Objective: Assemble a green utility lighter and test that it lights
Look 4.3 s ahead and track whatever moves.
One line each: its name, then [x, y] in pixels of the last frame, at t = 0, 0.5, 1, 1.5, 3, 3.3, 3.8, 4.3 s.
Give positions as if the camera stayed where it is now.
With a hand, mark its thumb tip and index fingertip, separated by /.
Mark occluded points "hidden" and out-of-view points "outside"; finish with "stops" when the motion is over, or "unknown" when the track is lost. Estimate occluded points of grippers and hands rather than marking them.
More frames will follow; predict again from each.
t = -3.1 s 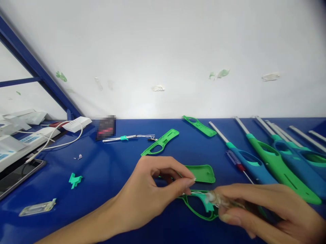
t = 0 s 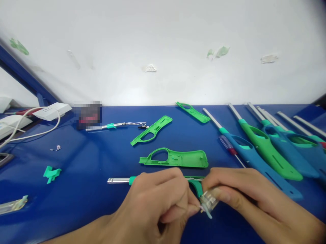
clear plastic fuel tank: [214, 197] [232, 174] [235, 181] [244, 189] [232, 177] stops
open green lighter body with metal nozzle: [192, 183] [194, 189] [196, 190] stops
green lighter casing half: [174, 159] [174, 159] [174, 159] [168, 155] [176, 154] [174, 154] stops
left hand: [181, 195]/[156, 222] [189, 176]/[162, 196] [187, 167]/[199, 181] [196, 188]/[201, 198] [192, 168]/[202, 180] [193, 168]/[198, 189] [192, 165]/[197, 179] [195, 165]/[197, 178]
right hand: [216, 193]/[203, 186] [214, 174]/[211, 185] [221, 170]/[237, 194] [219, 173]/[239, 201] [219, 170]/[228, 190] [220, 172]/[230, 192] stops

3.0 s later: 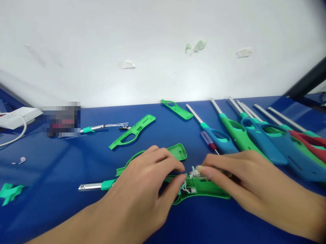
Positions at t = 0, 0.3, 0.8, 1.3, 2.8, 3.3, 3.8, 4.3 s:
clear plastic fuel tank: [211, 174] [212, 174] [212, 174] [212, 173] [205, 171] [203, 172] stops
left hand: [173, 169]/[183, 180] [175, 168]/[180, 190] [174, 165]/[179, 179] [177, 165]/[180, 178] [176, 167]/[187, 174] [170, 171]/[184, 183] [168, 172]/[183, 181] [174, 170]/[182, 184]
right hand: [198, 169]/[210, 187] [198, 171]/[212, 188] [198, 173]/[213, 189] [197, 171]/[211, 188] [200, 176]/[201, 177] [200, 174]/[205, 182] [197, 175]/[202, 182] [201, 174]/[203, 181]

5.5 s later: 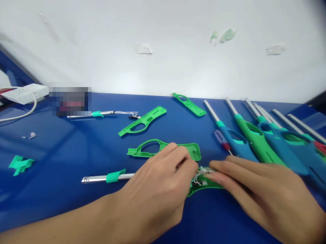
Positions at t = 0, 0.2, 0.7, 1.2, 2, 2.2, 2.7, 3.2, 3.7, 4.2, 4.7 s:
left hand: [181, 167]/[191, 179] [182, 165]/[193, 181] [193, 166]/[197, 181] [191, 167]/[196, 180] [181, 164]/[185, 183] [177, 167]/[188, 178] [193, 172]/[189, 191] [190, 170]/[184, 193] [187, 165]/[185, 189] [183, 175]/[186, 196] [208, 174]/[203, 177]
right hand: [212, 171]/[209, 179] [214, 169]/[206, 176] [212, 167]/[208, 180] [211, 165]/[207, 180] [213, 164]/[206, 176] [214, 168]/[207, 177] [215, 170]/[207, 178] [214, 171]/[209, 181] [212, 170]/[208, 185] [214, 170]/[207, 182] [217, 176]/[211, 182]

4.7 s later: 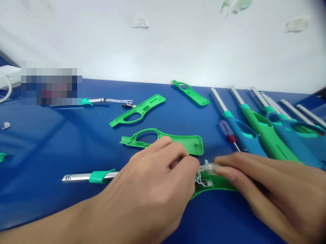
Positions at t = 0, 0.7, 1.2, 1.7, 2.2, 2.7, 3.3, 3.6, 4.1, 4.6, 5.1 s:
clear plastic fuel tank: [216, 168] [218, 171] [218, 171] [218, 172] [217, 173] [228, 167] [223, 169] [222, 171] [219, 171] [218, 172] [219, 175]
left hand: [213, 171]/[206, 173] [185, 166]/[186, 190] [188, 167]/[188, 192] [192, 193]/[188, 196] [191, 167]/[189, 187] [195, 162]/[189, 187] [209, 171]/[199, 178] [219, 179]/[194, 185] [216, 180]/[193, 188] [220, 180]/[195, 188] [217, 179]/[196, 185]
right hand: [224, 173]/[215, 179] [211, 191]/[212, 180] [211, 197]/[215, 181] [216, 172]/[211, 181] [219, 175]/[212, 180] [221, 175]/[211, 169] [224, 177]/[206, 165] [226, 175]/[200, 161] [225, 177]/[203, 163] [224, 174]/[200, 162] [230, 179]/[203, 170]

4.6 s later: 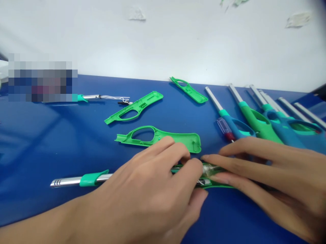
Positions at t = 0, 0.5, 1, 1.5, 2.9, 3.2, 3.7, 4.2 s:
clear plastic fuel tank: [215, 170] [216, 173] [215, 173] [215, 171] [213, 175] [214, 174] [209, 172] [207, 172]
left hand: [216, 178]/[191, 186] [213, 177]/[192, 183] [213, 176]/[191, 184] [201, 171]/[196, 177] [210, 178]/[202, 183] [203, 175]/[194, 188] [197, 180]/[189, 179] [190, 176]/[184, 178]
right hand: [221, 172]/[197, 160] [226, 177]/[200, 167] [228, 180]/[200, 167] [230, 175]/[195, 167] [228, 173]/[202, 174] [224, 174]/[204, 176] [227, 177]/[207, 181] [219, 195]/[207, 184]

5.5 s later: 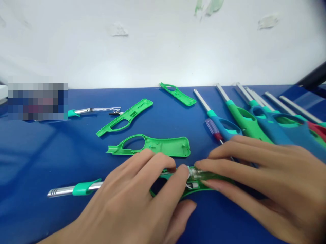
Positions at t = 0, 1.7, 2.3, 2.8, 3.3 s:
left hand: [175, 179]/[184, 182] [178, 185]/[191, 194] [175, 184]/[185, 197] [175, 180]/[183, 196] [175, 178]/[185, 184]
right hand: [214, 177]/[195, 173] [231, 171]/[200, 181] [227, 170]/[200, 181] unknown

